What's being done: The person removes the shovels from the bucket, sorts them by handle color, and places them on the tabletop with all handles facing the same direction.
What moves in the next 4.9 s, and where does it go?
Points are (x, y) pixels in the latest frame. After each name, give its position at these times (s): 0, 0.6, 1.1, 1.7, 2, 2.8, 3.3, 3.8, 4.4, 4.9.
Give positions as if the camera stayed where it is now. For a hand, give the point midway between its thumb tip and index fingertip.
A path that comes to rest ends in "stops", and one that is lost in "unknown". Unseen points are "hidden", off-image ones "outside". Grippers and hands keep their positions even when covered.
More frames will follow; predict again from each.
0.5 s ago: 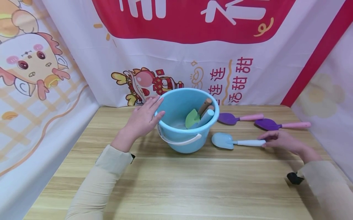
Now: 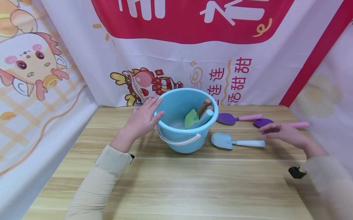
light blue shovel with pointed blade: (203, 120) (203, 120) (203, 120) (203, 120) (203, 120) (202, 120) (199, 121) (196, 121) (193, 119) (194, 117)
right hand: (257, 133) (253, 117) (237, 106) (217, 103) (210, 106) (201, 114) (199, 111) (195, 110) (193, 108) (198, 102)

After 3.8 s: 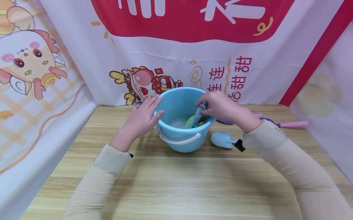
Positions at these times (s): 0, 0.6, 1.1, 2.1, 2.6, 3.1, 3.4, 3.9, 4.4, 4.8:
light blue shovel with pointed blade: (196, 120) (193, 118) (194, 116) (203, 107) (212, 100) (231, 92) (242, 90) (254, 94) (265, 100) (268, 104)
right hand: (195, 110) (193, 107) (198, 101) (214, 90) (231, 83) (262, 75) (277, 75) (290, 80) (302, 87) (303, 93)

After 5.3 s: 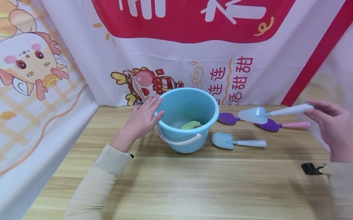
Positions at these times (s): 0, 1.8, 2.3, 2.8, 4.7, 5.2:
light blue shovel with pointed blade: (272, 114) hidden hidden (298, 145) hidden (292, 148)

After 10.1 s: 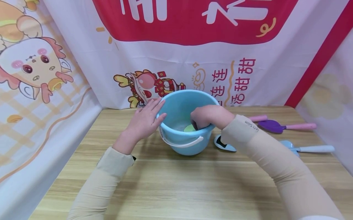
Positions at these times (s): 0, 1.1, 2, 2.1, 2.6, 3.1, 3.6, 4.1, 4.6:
green shovel with wooden handle: (192, 127) (195, 119) (195, 115) (194, 114) (194, 107) (195, 102) (202, 97) (213, 93) (226, 90)
right hand: (197, 129) (191, 113) (190, 102) (191, 101) (195, 95) (204, 89) (217, 86) (234, 83) (251, 81)

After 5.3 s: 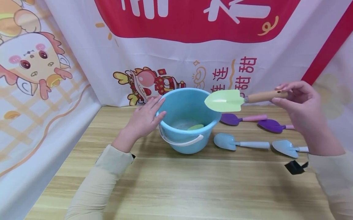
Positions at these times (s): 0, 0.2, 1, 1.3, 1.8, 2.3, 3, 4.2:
green shovel with wooden handle: (245, 100) (250, 103) (261, 119) (265, 125) (262, 136) (253, 151) (246, 161) (244, 169)
right hand: (274, 93) (279, 98) (290, 118) (292, 127) (289, 138) (277, 149) (268, 157) (258, 168)

